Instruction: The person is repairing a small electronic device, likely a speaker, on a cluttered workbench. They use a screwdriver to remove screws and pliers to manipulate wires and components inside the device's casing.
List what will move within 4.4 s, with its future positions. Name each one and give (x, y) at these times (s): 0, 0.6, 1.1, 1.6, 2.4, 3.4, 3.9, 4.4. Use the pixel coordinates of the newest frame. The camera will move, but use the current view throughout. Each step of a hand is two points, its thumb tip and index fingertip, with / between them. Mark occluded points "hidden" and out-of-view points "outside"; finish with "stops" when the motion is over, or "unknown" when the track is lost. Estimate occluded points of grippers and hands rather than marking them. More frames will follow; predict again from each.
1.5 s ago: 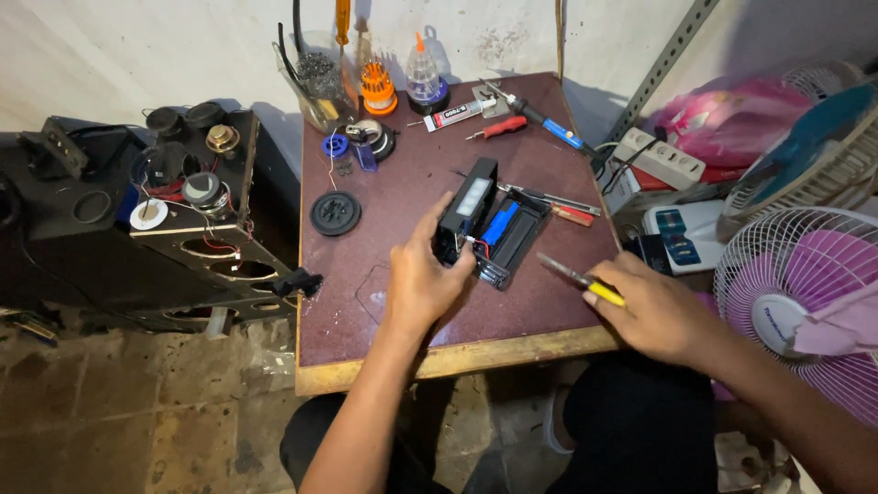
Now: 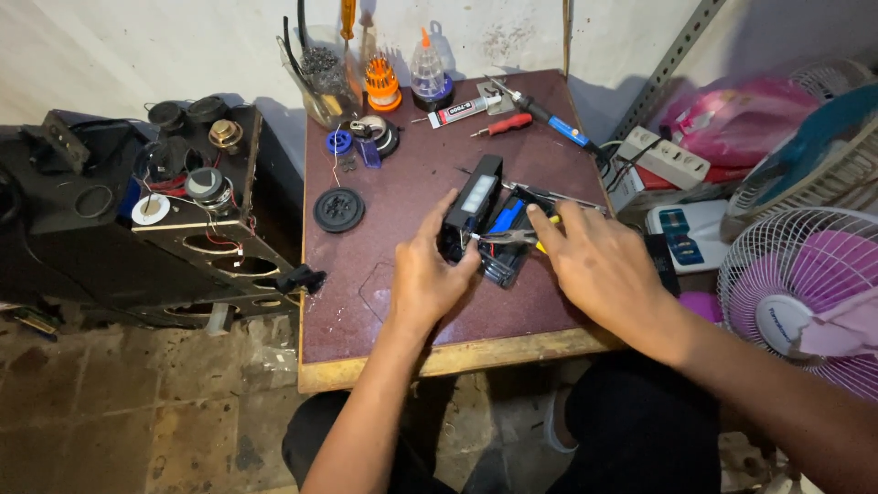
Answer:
yellow-handled needle-nose pliers: (528, 237) (526, 236) (524, 242) (524, 239) (533, 230) (527, 218) (525, 215) (518, 211)
right hand: (558, 234)/(533, 214) (550, 230)/(524, 205) (543, 238)/(543, 233) (545, 234)/(538, 220) (543, 238)/(550, 250) (538, 224)/(530, 232) (538, 219)/(530, 225) (537, 207)/(522, 218)

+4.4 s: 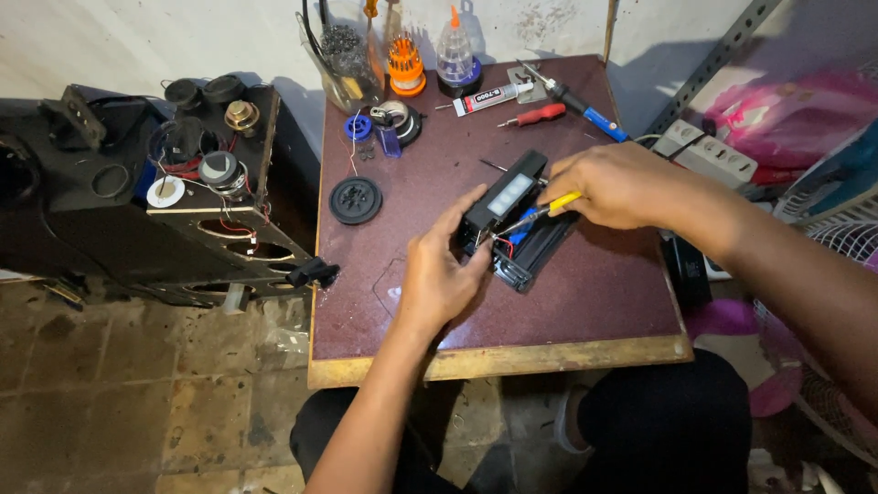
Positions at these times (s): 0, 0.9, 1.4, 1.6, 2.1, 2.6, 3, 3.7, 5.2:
yellow-handled needle-nose pliers: (546, 210) (547, 210) (582, 218) (587, 231) (557, 214) (545, 210) (542, 207) (561, 197) (611, 241)
black speaker casing half with white display: (505, 199) (506, 200) (499, 199) (500, 200) (501, 198) (503, 198) (503, 197) (498, 196) (503, 230)
left hand: (488, 250)/(485, 187) (491, 249)/(488, 187) (483, 245)/(479, 188) (482, 246)/(478, 189) (485, 244)/(480, 184) (484, 245)/(479, 184) (485, 243)/(480, 184) (480, 241)/(475, 187) (519, 227)/(506, 230)
right hand: (567, 206)/(549, 217) (561, 214)/(555, 211) (585, 236)/(605, 251) (589, 243)/(594, 262) (574, 218)/(585, 221) (562, 218)/(560, 221) (559, 211)/(552, 216) (594, 199)/(556, 191) (598, 242)/(583, 236)

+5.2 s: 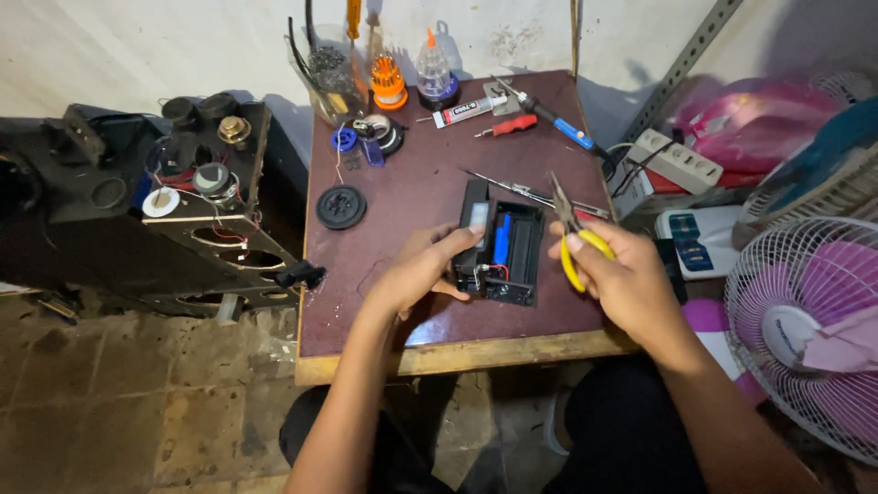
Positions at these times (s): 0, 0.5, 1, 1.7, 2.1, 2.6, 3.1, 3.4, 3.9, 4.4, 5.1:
yellow-handled needle-nose pliers: (573, 239) (549, 323) (541, 319) (536, 318) stops
left hand: (486, 225)/(480, 232) (483, 245)/(485, 250) (484, 246)/(487, 254) (491, 247)/(493, 253) (492, 248)/(490, 251) (493, 249)/(491, 253) (493, 249)/(489, 253) (493, 251)/(490, 253) (492, 260)/(487, 256) (496, 254)/(494, 250) (494, 254)/(492, 250)
right hand: (561, 239)/(549, 235) (549, 329)/(540, 355) (547, 337)/(543, 356) (538, 329)/(535, 343) (530, 338)/(534, 328) (525, 337)/(529, 333) (528, 331)/(530, 333) (525, 336)/(530, 333) (525, 334)/(535, 343) (529, 328)/(533, 345) (532, 324)/(532, 340)

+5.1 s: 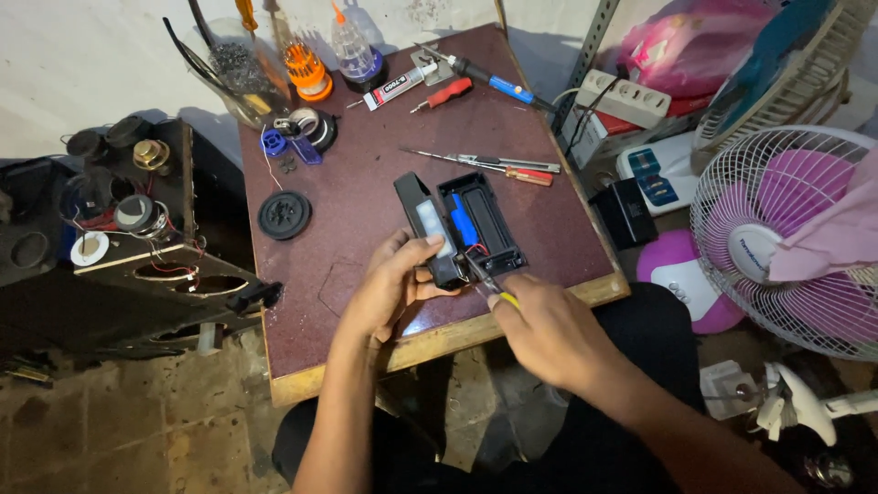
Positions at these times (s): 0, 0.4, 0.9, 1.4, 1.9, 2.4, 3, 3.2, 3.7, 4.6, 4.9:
left hand: (443, 234)/(446, 230) (442, 235)/(445, 227) (440, 237)/(442, 229) (444, 240)/(437, 239) (440, 232)/(447, 230) (432, 240)/(438, 238) (428, 242)/(435, 240) (424, 246)/(430, 245) (439, 237)/(442, 233) stops
right hand: (498, 297)/(503, 312) (497, 299)/(509, 321) (501, 298)/(509, 330) (498, 305)/(509, 308) (496, 303)/(504, 319) (499, 292)/(505, 323) (495, 291)/(501, 322) (494, 290)/(500, 321) (498, 306)/(508, 304) (492, 304)/(506, 311) (496, 299)/(505, 313)

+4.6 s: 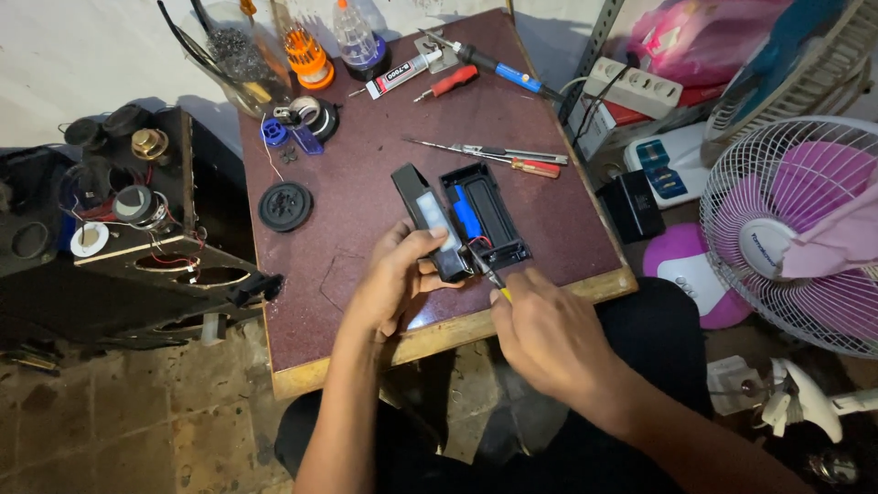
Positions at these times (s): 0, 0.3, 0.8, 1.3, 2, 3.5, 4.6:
yellow-handled needle-nose pliers: (499, 285) (499, 281) (570, 272) (550, 237) stops
black speaker casing half with white display: (432, 220) (431, 220) (423, 212) (412, 209) (421, 208) (433, 208) (431, 207)
left hand: (448, 231)/(447, 221) (446, 230)/(446, 219) (421, 221)/(435, 222) (408, 210)/(434, 220) (424, 213)/(436, 227) (423, 227)/(440, 233) (421, 221)/(437, 225)
right hand: (496, 299)/(510, 306) (500, 294)/(509, 309) (566, 293)/(555, 294) (545, 249)/(555, 210) (455, 254)/(451, 235) (461, 255)/(454, 244) (474, 251)/(465, 244)

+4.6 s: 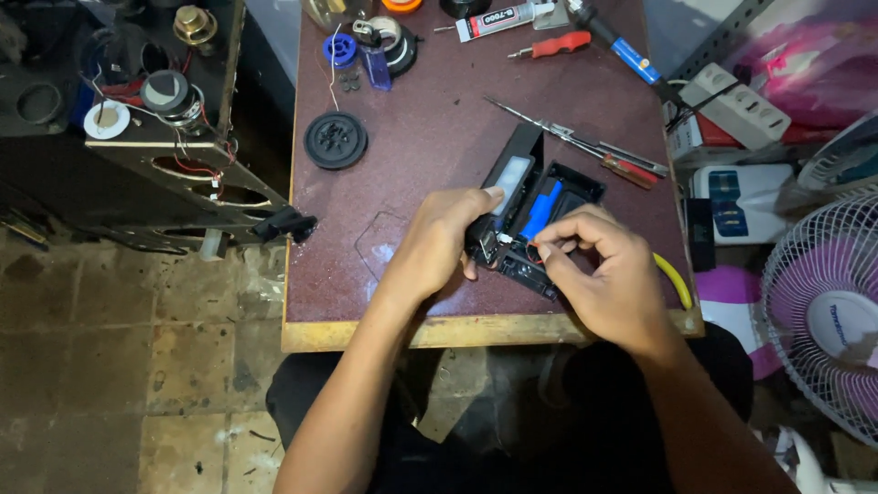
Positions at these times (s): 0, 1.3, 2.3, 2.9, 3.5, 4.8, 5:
left hand: (493, 202)/(505, 210) (491, 201)/(501, 212) (508, 246)/(499, 154) (507, 239)/(504, 149) (506, 235)/(500, 146) (507, 237)/(503, 157) (506, 239)/(499, 161)
right hand: (544, 251)/(537, 241) (512, 248)/(517, 241) (514, 241)/(517, 233) (517, 236)/(519, 231) stops

